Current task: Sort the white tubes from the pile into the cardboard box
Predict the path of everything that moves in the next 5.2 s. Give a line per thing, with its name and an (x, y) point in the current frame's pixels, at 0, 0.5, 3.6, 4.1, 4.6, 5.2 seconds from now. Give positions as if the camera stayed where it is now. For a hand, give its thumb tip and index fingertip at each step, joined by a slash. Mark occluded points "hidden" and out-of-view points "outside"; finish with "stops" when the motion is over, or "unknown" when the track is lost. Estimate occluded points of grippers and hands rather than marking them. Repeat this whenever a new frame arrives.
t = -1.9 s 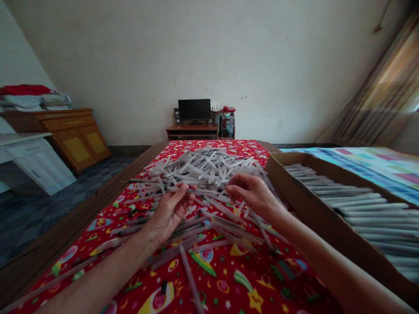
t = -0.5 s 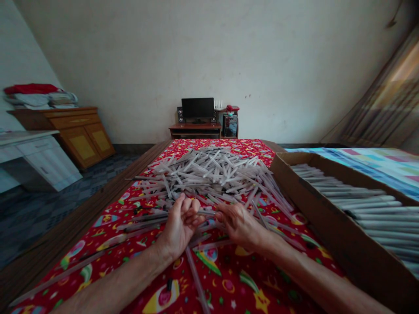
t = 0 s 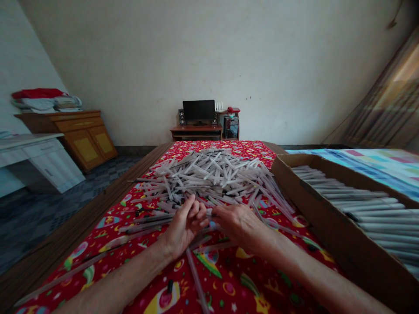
translucent white pen tube: (209, 214) (221, 216) hidden hidden hidden hidden
left hand: (194, 194)/(192, 215) (215, 220)/(219, 220) (196, 202)/(201, 202) (194, 197)/(198, 193) (196, 200)/(197, 198) (202, 198)/(202, 198)
right hand: (217, 220)/(218, 222) (233, 213)/(238, 221) unknown

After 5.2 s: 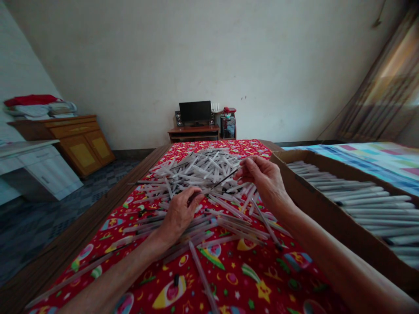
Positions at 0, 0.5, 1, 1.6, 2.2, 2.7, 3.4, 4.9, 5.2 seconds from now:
left hand: (203, 196)/(203, 196) (204, 196)/(204, 197) (206, 197)/(206, 199) stops
right hand: (244, 159)/(241, 166) (243, 160)/(239, 168) (238, 163)/(236, 171) (231, 180)/(230, 191) (232, 192)/(230, 194) (235, 193)/(229, 192) (223, 186)/(218, 186) (214, 195)/(217, 203) (216, 191)/(216, 197)

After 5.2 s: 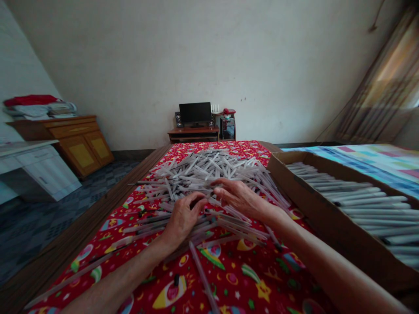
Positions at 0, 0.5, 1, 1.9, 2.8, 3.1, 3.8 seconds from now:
translucent white pen tube: (207, 197) (208, 197) (209, 198) (209, 198) (189, 196) (191, 197) (195, 212)
left hand: (207, 200)/(209, 201) (208, 201)/(209, 202) (208, 202)/(210, 202) (208, 201)/(210, 203) (182, 179)/(175, 182) (179, 177)/(171, 181) (172, 181)/(174, 197)
right hand: (216, 192)/(216, 198) (214, 194)/(215, 199) (214, 193)/(221, 203) (213, 192)/(220, 204) (211, 201)/(208, 202) (203, 206)/(199, 208) (200, 223)/(204, 228)

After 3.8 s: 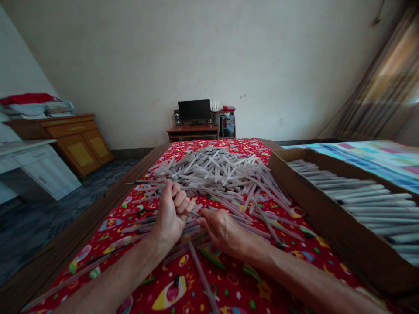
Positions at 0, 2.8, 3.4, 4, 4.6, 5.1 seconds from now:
translucent white pen tube: hidden hidden hidden hidden (191, 191) (185, 201)
left hand: (171, 180)/(173, 197) (208, 218)/(208, 206) (206, 203)/(207, 204) (196, 194)/(199, 193) (191, 184)/(187, 177) (190, 180)/(194, 181)
right hand: (200, 222)/(204, 228) (360, 197)/(335, 182) (270, 168)/(259, 168) (254, 180)/(246, 180) (252, 192)/(245, 192) (247, 194)/(234, 193)

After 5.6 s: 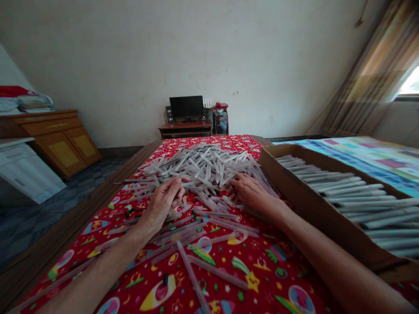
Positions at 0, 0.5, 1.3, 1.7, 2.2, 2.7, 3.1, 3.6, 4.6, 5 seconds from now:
translucent white pen tube: (179, 194) (183, 194) (182, 190) (183, 190) (186, 192) (181, 190) (185, 189) (191, 187) (204, 189) (204, 189)
left hand: (182, 181)/(188, 183) (185, 183)/(191, 185) (184, 183)/(192, 186) (186, 183)/(193, 187) (188, 187)/(194, 192) (184, 181)/(190, 188) (184, 183)/(190, 190) (192, 183)/(198, 189) (204, 188)/(209, 192) (203, 188)/(209, 190)
right hand: (240, 188)/(230, 183) (239, 186)/(232, 186) (226, 175)/(226, 177) (226, 177)/(226, 178) (229, 183)/(229, 187) (227, 180)/(220, 185) (223, 181)/(220, 182) (223, 160)/(225, 168) (222, 163)/(220, 159) (219, 160)/(220, 167)

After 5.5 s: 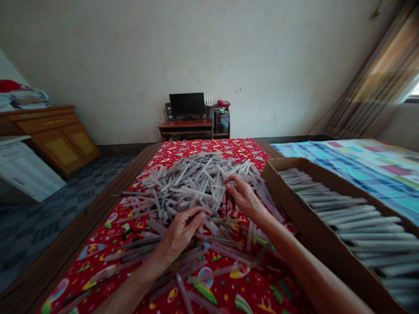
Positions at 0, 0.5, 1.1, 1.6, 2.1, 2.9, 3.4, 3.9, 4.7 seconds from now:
thin black pen refill: hidden hidden hidden hidden hidden (229, 170) (213, 193) (209, 203) hidden
right hand: (225, 184)/(225, 185) (224, 187)/(224, 190) (223, 187)/(223, 189) (225, 191)/(228, 203) (216, 174)/(217, 175) (227, 168)/(226, 171) (219, 194)/(216, 195) (215, 201)/(219, 204) (212, 212)/(211, 215)

